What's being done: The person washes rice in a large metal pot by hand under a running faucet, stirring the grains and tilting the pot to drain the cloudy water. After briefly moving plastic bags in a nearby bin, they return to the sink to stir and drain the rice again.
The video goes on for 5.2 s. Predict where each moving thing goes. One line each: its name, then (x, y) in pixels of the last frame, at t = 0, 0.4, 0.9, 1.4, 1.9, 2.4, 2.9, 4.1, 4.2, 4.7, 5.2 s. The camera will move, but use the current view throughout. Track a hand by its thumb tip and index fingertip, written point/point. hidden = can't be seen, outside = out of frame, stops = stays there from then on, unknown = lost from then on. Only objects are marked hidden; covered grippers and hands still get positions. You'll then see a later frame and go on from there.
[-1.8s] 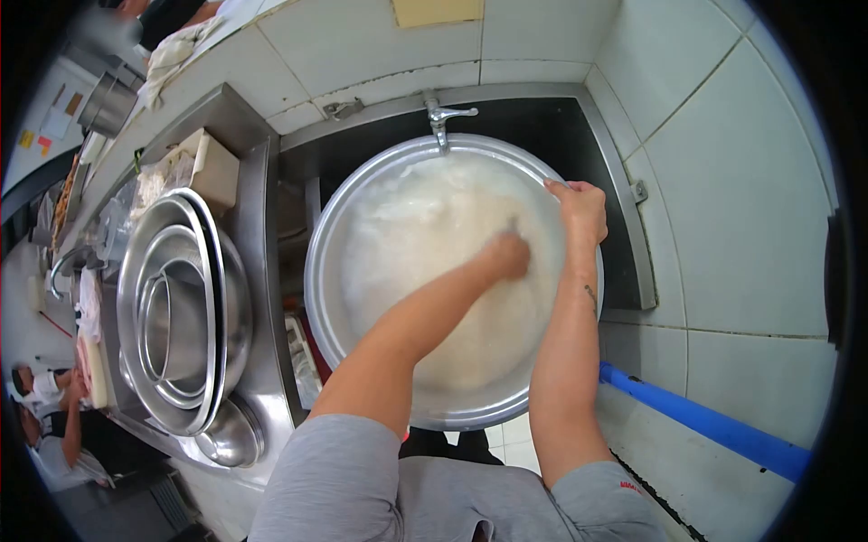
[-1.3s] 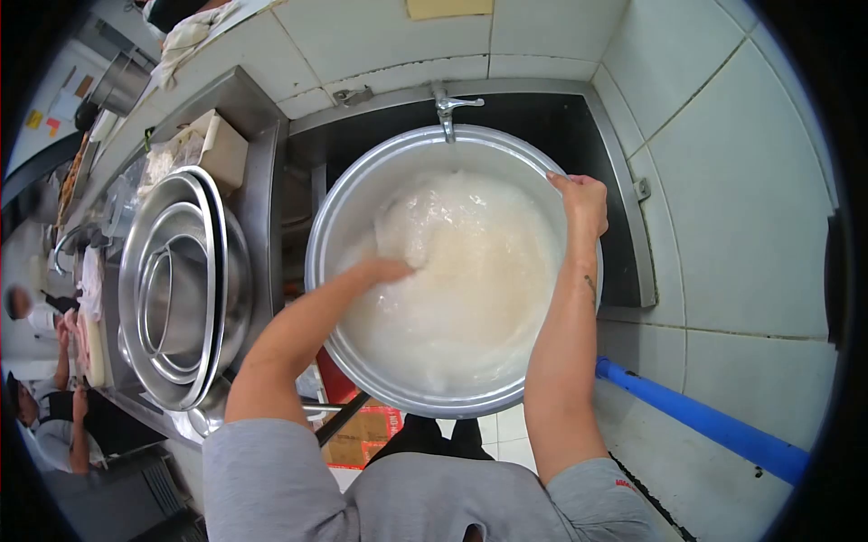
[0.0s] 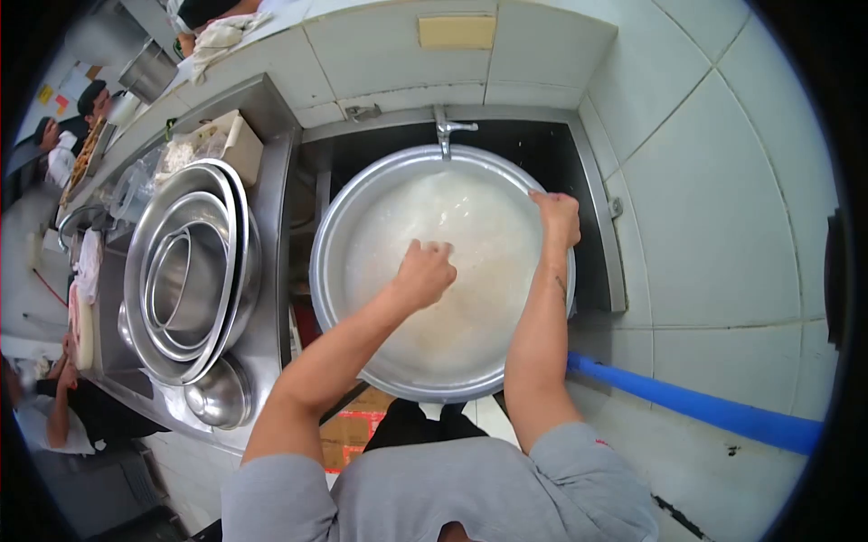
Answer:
large metal pot of rice: (442, 272) (447, 269) (445, 256) (440, 249) (445, 235) (451, 223) (450, 240) (447, 277) stops
left hand: (465, 260)/(457, 259) (494, 256)/(476, 259) (282, 5)/(277, 3) (227, 15)/(223, 12) (254, 13)/(257, 8) (262, 10)/(259, 7) outside (443, 334)/(434, 328) (466, 342)/(455, 335) (447, 237)/(443, 233) (402, 309)/(392, 309)
right hand: (534, 196)/(553, 201) (545, 184)/(554, 201) (545, 182)/(556, 204) (543, 180)/(555, 203) (543, 182)/(553, 202) (543, 181)/(553, 200) (542, 180)/(551, 201) (543, 191)/(552, 205) stops

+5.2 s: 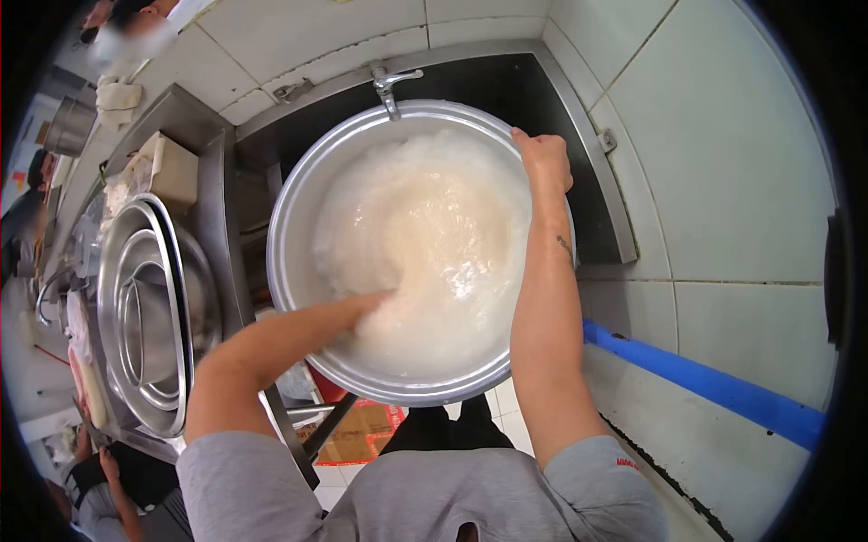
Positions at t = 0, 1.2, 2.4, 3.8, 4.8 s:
left hand: (383, 298)/(372, 299) (464, 335)/(457, 325) (497, 303)/(482, 303) (396, 202)/(385, 191) (428, 218)/(411, 216)

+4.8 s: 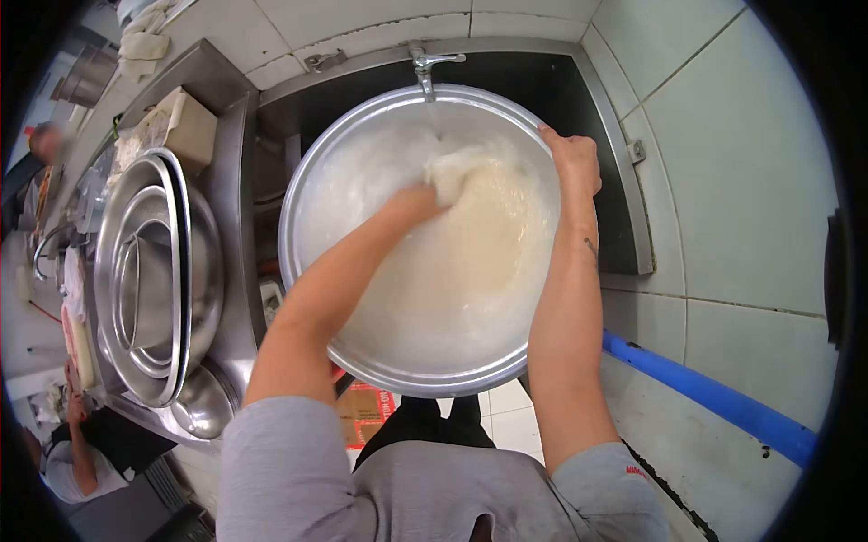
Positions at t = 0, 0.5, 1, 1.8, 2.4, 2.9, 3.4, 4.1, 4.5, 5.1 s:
large metal pot of rice: (435, 241) (437, 240) (439, 240) (437, 239) (435, 238) (437, 238) (437, 238) (436, 244) (434, 259) (441, 271)
chrome faucet lever: (442, 58) (442, 58) (442, 58) (442, 58) (442, 58) (442, 58) (443, 61) (424, 73) stops
left hand: (449, 205)/(431, 202) (498, 287)/(494, 278) (384, 194)/(374, 185) (470, 212)/(464, 198) (435, 192)/(428, 189) (452, 180)/(443, 177) (461, 92)/(453, 69) (351, 127)/(334, 126) (326, 167)/(312, 171) (320, 193)/(307, 187)
right hand: (544, 130)/(560, 147) (543, 130)/(561, 148) (544, 131)/(561, 146) (544, 129)/(562, 145) (544, 128)/(563, 145) (545, 130)/(564, 146) (545, 128)/(566, 145) (500, 142)/(527, 126) (467, 190)/(476, 165) (569, 254)/(579, 246)

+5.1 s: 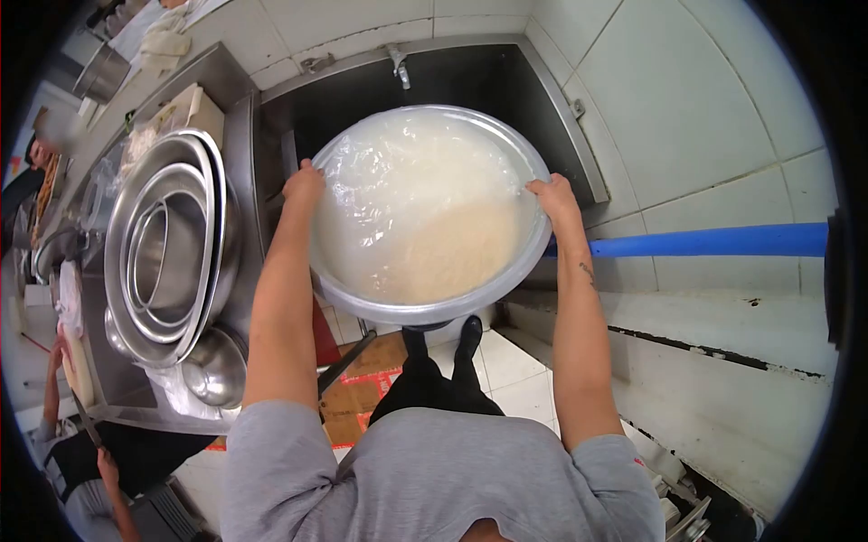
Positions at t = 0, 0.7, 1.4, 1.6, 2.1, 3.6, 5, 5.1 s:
left hand: (319, 169)/(307, 166) (315, 171)/(308, 162) (318, 169)/(309, 162) (317, 169)/(313, 160) (320, 169)/(314, 163) (324, 173)/(320, 172) (322, 154)/(312, 157) (326, 141)/(311, 150)
right hand: (529, 183)/(538, 182) (524, 176)/(533, 181) (519, 168)/(528, 174) (519, 167)/(528, 173) (517, 161)/(524, 168) (512, 152)/(514, 160) (523, 183)/(534, 187) (528, 199)/(538, 203)

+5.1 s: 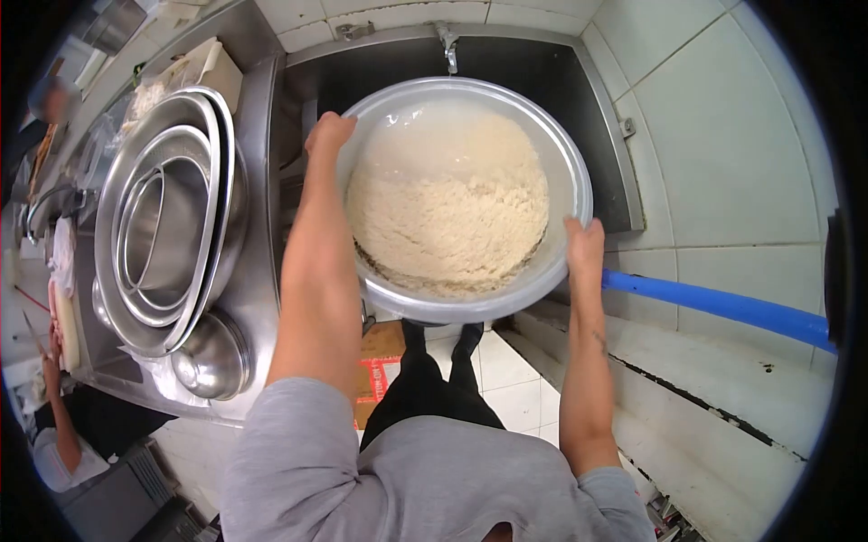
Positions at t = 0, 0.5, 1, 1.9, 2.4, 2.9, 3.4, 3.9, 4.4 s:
left hand: (354, 117)/(336, 123) (358, 106)/(336, 115) (413, 76)/(404, 69) (493, 197)/(486, 186) (494, 134)/(472, 133) (496, 265)/(487, 248) (475, 145)/(457, 139) (485, 115)/(475, 115) (516, 262)/(532, 239)
right hand: (570, 217)/(578, 222) (554, 111)/(570, 131) (574, 114)/(581, 137) (582, 125)/(584, 141) stops

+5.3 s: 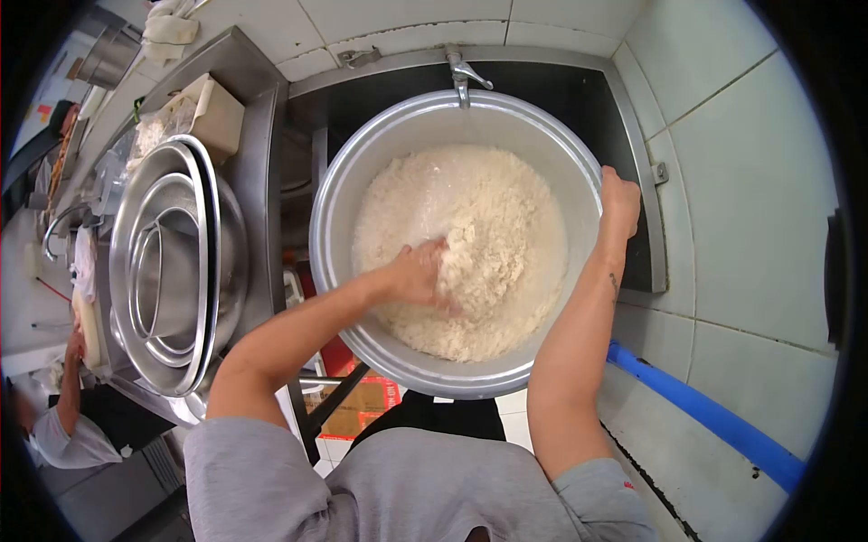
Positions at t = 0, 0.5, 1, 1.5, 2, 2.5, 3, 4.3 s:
left hand: (458, 305)/(445, 254) (489, 215)/(481, 205) (438, 288)/(409, 243) (521, 317)/(497, 278) (473, 188)/(452, 187) (503, 338)/(516, 320) (496, 183)/(474, 169) (440, 235)/(437, 233)

